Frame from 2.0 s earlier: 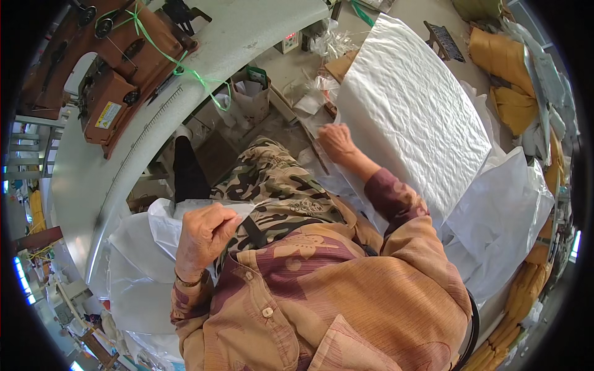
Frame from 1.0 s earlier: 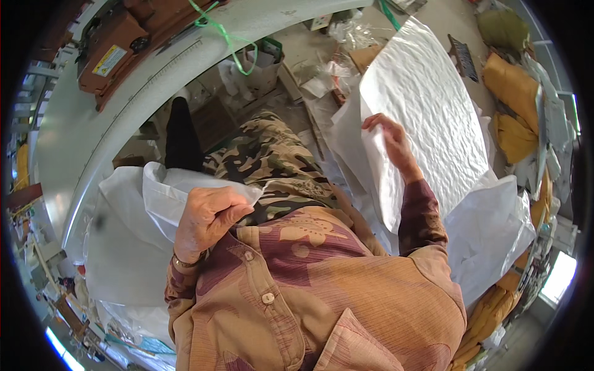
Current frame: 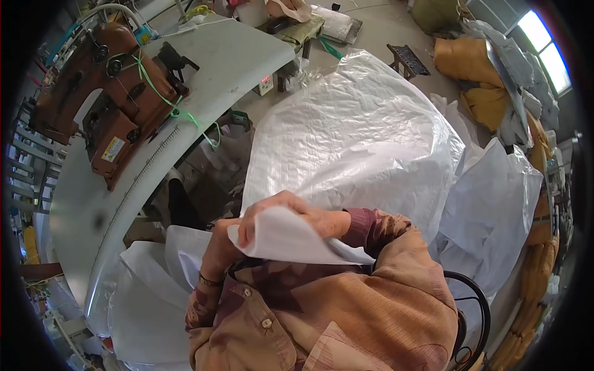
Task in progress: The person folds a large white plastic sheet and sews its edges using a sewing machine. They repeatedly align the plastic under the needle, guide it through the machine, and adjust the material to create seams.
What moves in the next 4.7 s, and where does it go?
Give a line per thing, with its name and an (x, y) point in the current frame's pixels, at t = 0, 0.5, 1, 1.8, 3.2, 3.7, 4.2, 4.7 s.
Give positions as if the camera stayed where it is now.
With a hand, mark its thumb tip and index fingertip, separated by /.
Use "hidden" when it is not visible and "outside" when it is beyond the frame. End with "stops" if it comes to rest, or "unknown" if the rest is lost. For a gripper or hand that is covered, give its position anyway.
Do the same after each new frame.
glossy white plastic sheet: (343, 167) (233, 223) (139, 275) (159, 266) (112, 235) (112, 266) (113, 270) (115, 273)
white woven plastic sheet: (184, 255) (186, 332) (186, 332) (186, 332) (146, 322) (194, 258) (200, 251) (199, 255)
left hand: (255, 238)/(249, 231) (100, 285)/(91, 281) (73, 341)/(74, 338) (91, 339)/(96, 340) (114, 332)/(112, 328) (178, 210)/(170, 205) (191, 219)/(175, 214) (192, 218)/(172, 218)
right hand: (272, 241)/(249, 238) (243, 209)/(236, 190) (231, 193)/(223, 188) (274, 197)/(254, 199) (179, 150)/(193, 158) (199, 211)/(188, 212) (202, 207)/(188, 204) (198, 228)/(189, 217)

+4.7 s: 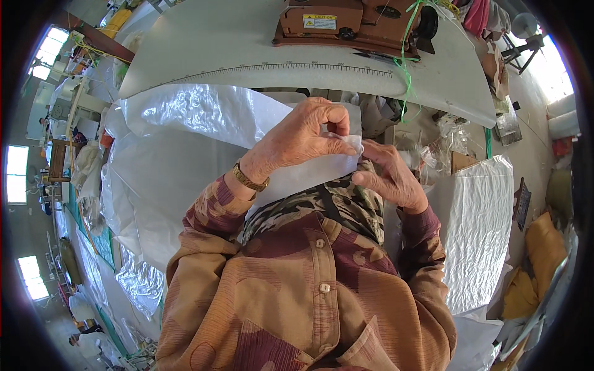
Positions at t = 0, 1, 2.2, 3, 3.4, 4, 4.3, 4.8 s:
glossy white plastic sheet: (223, 113) (175, 114) (169, 120) (319, 108) (318, 101) (298, 84) (298, 86) (310, 77)
white woven plastic sheet: (297, 174) (289, 156) (274, 176) (226, 134) (221, 126) (224, 142) (223, 145) (248, 131)
left hand: (353, 156)/(335, 136) (277, 143)/(265, 139) (305, 118)/(309, 87) (223, 52)/(209, 52) (198, 37)/(189, 39) (175, 29)/(177, 30) (166, 26)/(169, 32) (189, 41)/(174, 37)
right hand: (352, 169)/(348, 150) (376, 120)/(378, 121) (328, 124)/(319, 103) (274, 117)/(266, 110) (226, 83)/(217, 100) (264, 160)/(272, 150) (266, 153)/(276, 148) (311, 122)/(329, 90)

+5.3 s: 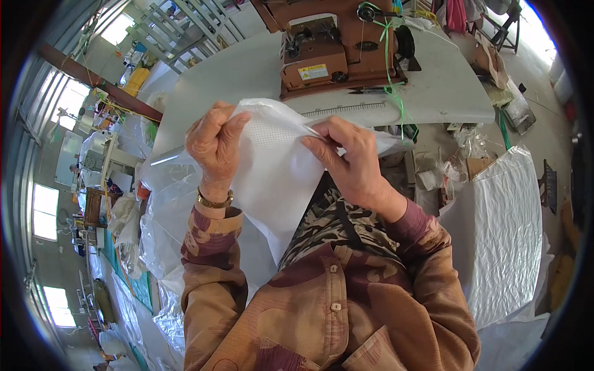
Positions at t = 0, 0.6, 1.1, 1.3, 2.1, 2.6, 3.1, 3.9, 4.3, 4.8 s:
glossy white plastic sheet: (297, 122) (196, 164) (217, 167) (227, 166) (230, 163) (227, 160) (214, 144) (220, 138) (229, 133) (228, 138)
white woven plastic sheet: (274, 176) (292, 179) (297, 193) (302, 191) (301, 192) (299, 180) (293, 150) (295, 123) (294, 124) (300, 121)
left hand: (248, 112)/(236, 111) (275, 129)/(267, 130) (305, 125)/(298, 130) (314, 121)/(306, 134) (317, 104)/(303, 117) (317, 108)/(300, 119) (307, 45)/(309, 52) (300, 54)/(295, 61) (289, 62)/(285, 63) (286, 53)/(287, 52)
right hand: (306, 145)/(317, 139) (329, 130)/(344, 115) (312, 138)/(329, 142) (327, 144)/(329, 133) (341, 164)/(340, 136) (325, 115)/(334, 135) (328, 84)/(320, 45) (310, 72)/(300, 61) (310, 68)/(301, 59) (311, 68)/(299, 56)

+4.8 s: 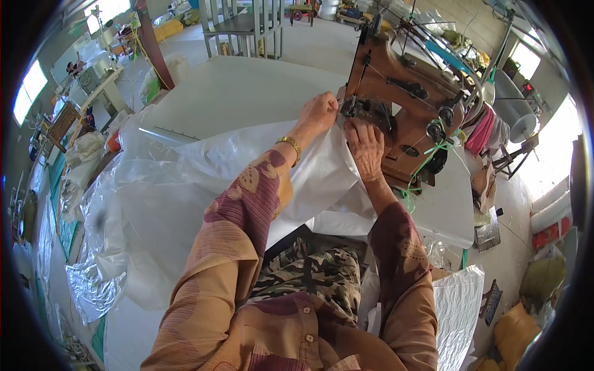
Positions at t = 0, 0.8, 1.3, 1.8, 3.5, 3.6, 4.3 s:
glossy white plastic sheet: (232, 156) (238, 146) (237, 148) (235, 156) (352, 215) stops
white woven plastic sheet: (311, 181) (313, 175) (312, 174) (294, 174) (237, 231) (235, 230) (248, 215)
clear plastic liner: (144, 218) (144, 218) (144, 218) (144, 218) (132, 208) (132, 210) (144, 215)
left hand: (333, 109)/(335, 108) (330, 109)/(330, 108) (330, 104)/(330, 99) (247, 241)/(239, 229) (190, 227)/(187, 202) (197, 237)/(193, 210) (179, 258)/(182, 258)
right hand: (348, 138)/(347, 122) (347, 139)/(345, 126) (351, 131)/(351, 120) (351, 134)/(351, 120) (279, 256)/(278, 255) (282, 249)/(279, 248) (301, 240)/(298, 243)

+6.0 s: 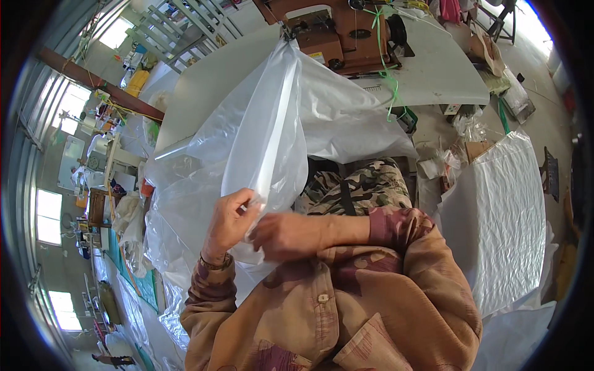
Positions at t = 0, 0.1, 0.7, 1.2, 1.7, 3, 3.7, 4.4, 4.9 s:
glossy white plastic sheet: (348, 121) (348, 121) (348, 121) (348, 121) (348, 121) (348, 121) (331, 142) (342, 180) (284, 162)
white woven plastic sheet: (260, 148) (258, 150) (251, 144) (257, 150) (252, 158) (261, 158) (255, 145) (261, 156) (241, 126)
clear plastic liner: (190, 199) (186, 201) (176, 192) (187, 211) (187, 213) (191, 199) (184, 207) (184, 209) (147, 194)
left hand: (261, 206)/(255, 199) (239, 191)/(239, 192) (225, 174)/(223, 176) (275, 195)/(267, 198) (281, 196)/(275, 197) (290, 187)/(293, 189) (256, 178)/(255, 185) (298, 190)/(296, 194) (208, 151)/(205, 154)
right hand: (273, 252)/(272, 246) (287, 168)/(286, 175) (298, 126)/(301, 134) (322, 160)/(317, 169) (355, 155)/(357, 165) (314, 205)/(310, 194) (359, 190)/(361, 185) (299, 230)/(305, 223) (237, 187)/(232, 158)

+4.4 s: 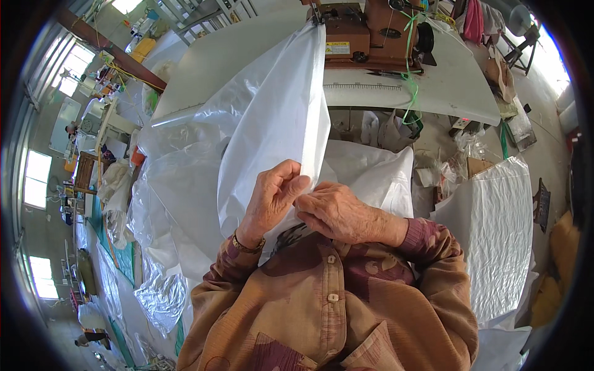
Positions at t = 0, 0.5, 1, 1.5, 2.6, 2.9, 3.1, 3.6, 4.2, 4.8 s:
glossy white plastic sheet: (357, 172) (296, 143) (209, 108) (226, 107) (210, 110) (208, 109) (207, 111) (210, 108) (221, 91) (235, 59)
white woven plastic sheet: (274, 134) (254, 100) (237, 237) (270, 138) (259, 137) (257, 137) (257, 135) (258, 133) (282, 120) (282, 81)
clear plastic liner: (181, 181) (145, 158) (167, 186) (180, 200) (178, 207) (176, 206) (176, 209) (175, 207) (169, 188) (187, 152)
left hand: (308, 175)/(305, 179) (221, 118)/(217, 122) (253, 174)/(255, 172) (305, 170)/(304, 170) (289, 163)/(286, 156) (283, 163)/(283, 152) (293, 165)/(292, 152) (282, 162)/(287, 151) (324, 166)/(329, 157) (315, 105)/(318, 100)
right hand: (302, 218)/(310, 211) (236, 165)/(235, 134) (238, 175)/(228, 157) (311, 122)/(309, 119) (313, 115)/(313, 104) (316, 87)/(318, 77) (319, 79)/(320, 70) (316, 55)/(317, 41) (327, 58)/(323, 44) (324, 60)/(322, 45)

